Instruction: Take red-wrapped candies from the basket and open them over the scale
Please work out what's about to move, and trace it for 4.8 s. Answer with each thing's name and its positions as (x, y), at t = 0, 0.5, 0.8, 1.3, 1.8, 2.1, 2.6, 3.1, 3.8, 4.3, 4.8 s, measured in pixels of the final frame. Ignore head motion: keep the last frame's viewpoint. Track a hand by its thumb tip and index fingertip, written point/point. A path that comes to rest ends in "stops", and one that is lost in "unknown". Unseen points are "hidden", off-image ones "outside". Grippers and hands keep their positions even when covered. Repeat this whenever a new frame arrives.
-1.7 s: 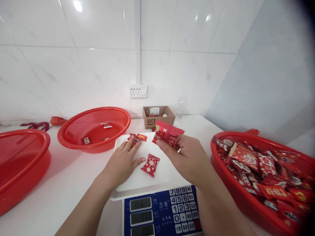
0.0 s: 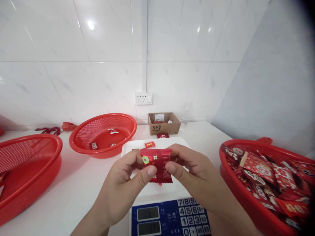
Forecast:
red snack packet with green flowers: (157, 165) (156, 169) (157, 171) (158, 163) (152, 158) (153, 159) (148, 163) (160, 162) (159, 166) stops
left hand: (157, 163)/(155, 168) (155, 166)/(156, 162) (156, 166)/(157, 166) (157, 165)/(158, 168) (155, 160)/(158, 154) (156, 164)/(157, 161) (149, 159)/(155, 160) (161, 169)/(172, 182) (158, 178)/(167, 171) (156, 180)/(166, 171) (163, 181)/(175, 170)
right hand: (160, 161)/(157, 166) (161, 167)/(157, 168) (160, 166)/(160, 171) (162, 162)/(161, 163) (157, 161)/(160, 170) (157, 162)/(161, 172) (147, 176)/(159, 179) (157, 169)/(157, 187) (162, 176)/(163, 187) (164, 178)/(166, 189) (162, 184)/(164, 191)

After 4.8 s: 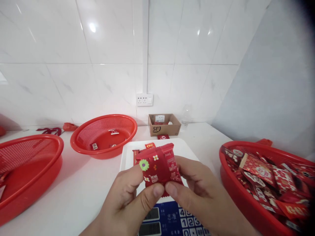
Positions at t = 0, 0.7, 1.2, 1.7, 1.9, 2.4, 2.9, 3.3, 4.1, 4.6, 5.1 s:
red snack packet with green flowers: (159, 168) (157, 169) (156, 169) (151, 171) (154, 168) (156, 165) (160, 165) (156, 169) (159, 175) (152, 176) (158, 173)
left hand: (164, 181)/(175, 171) (161, 174)/(169, 163) (163, 175)/(165, 168) (159, 173)/(155, 177) (162, 172)/(162, 164) (162, 169)/(165, 165) (138, 161)/(150, 158) (152, 160)/(156, 167) (161, 167)/(161, 174) (153, 167)/(152, 183) (152, 160)/(157, 167)
right hand: (163, 184)/(164, 191) (158, 178)/(169, 189) (160, 178)/(175, 190) (152, 180)/(163, 192) (156, 173)/(171, 189) (157, 170)/(161, 174) (170, 163)/(161, 168) (174, 159)/(163, 147) (166, 166)/(174, 182) (157, 173)/(162, 181) (160, 160)/(164, 177)

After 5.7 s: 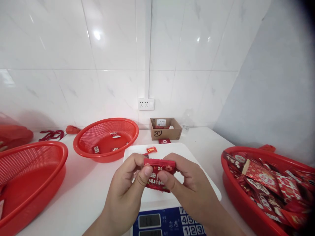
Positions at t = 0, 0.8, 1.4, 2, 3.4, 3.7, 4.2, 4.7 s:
red snack packet with green flowers: (159, 174) (159, 170) (158, 170) (160, 160) (163, 183) (159, 180) (158, 190) (164, 174)
left hand: (149, 163)/(151, 175) (156, 167)/(162, 167) (155, 166)/(160, 170) (159, 163)/(162, 158) (159, 170)/(158, 186) (155, 166)/(158, 180) (155, 166)/(152, 187) (165, 173)/(169, 173)
right hand: (157, 168)/(159, 177) (157, 167)/(153, 172) (156, 173)/(162, 180) (158, 163)/(159, 170) (160, 168)/(171, 189) (158, 170)/(161, 187) (158, 170)/(170, 190) (160, 167)/(162, 170)

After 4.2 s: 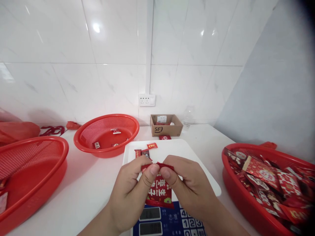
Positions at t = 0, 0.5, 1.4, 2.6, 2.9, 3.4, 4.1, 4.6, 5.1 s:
red snack packet with green flowers: (159, 185) (166, 169) (159, 171) (162, 167) (167, 174) (166, 175) (159, 179) (163, 175) (156, 179)
left hand: (156, 161)/(153, 182) (167, 168)/(170, 168) (158, 168)/(158, 181) (167, 170)/(163, 170) (171, 179)/(166, 179) (163, 171)/(161, 185) (170, 176)/(161, 191) (178, 181)/(169, 196) (167, 177)/(160, 206)
right hand: (159, 165)/(171, 185) (162, 162)/(163, 165) (163, 167)/(172, 180) (158, 171)/(167, 173) (164, 181)/(175, 188) (162, 169)/(176, 186) (165, 167)/(166, 184) (163, 163)/(170, 187) (168, 182)/(153, 200)

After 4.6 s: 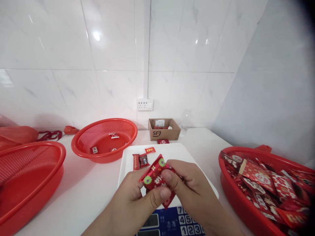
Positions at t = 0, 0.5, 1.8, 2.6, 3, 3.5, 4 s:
red snack packet with green flowers: (159, 180) (151, 184) (149, 185) (150, 183) (148, 178) (146, 186) (152, 170)
left hand: (173, 185)/(165, 201) (162, 181)/(156, 211) (171, 186)/(163, 201) (165, 182)/(160, 191) (167, 178)/(168, 198) (160, 183)/(161, 175) (157, 175)/(163, 188)
right hand: (159, 167)/(166, 192) (162, 185)/(148, 205) (141, 210)/(150, 208) (168, 179)/(152, 204) (165, 182)/(154, 210) (164, 195)/(172, 207) (162, 165)/(159, 195)

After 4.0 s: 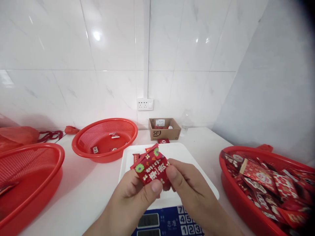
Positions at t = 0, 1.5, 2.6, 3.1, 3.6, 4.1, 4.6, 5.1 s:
red snack packet with green flowers: (152, 170) (156, 181) (158, 170) (160, 172) (164, 184) (160, 177) (161, 178) (160, 174)
left hand: (157, 175)/(164, 188) (159, 170)/(171, 167) (159, 173)/(158, 199) (166, 180)/(158, 199) (169, 192)/(169, 215) (164, 180)/(156, 204) (160, 176)/(168, 200) (154, 169)/(156, 188)
right hand: (162, 165)/(159, 195) (156, 169)/(143, 186) (156, 172)/(155, 201) (159, 165)/(154, 194) (153, 181)/(162, 203) (158, 192)/(159, 209) (155, 193)/(145, 205) (150, 187)/(158, 200)

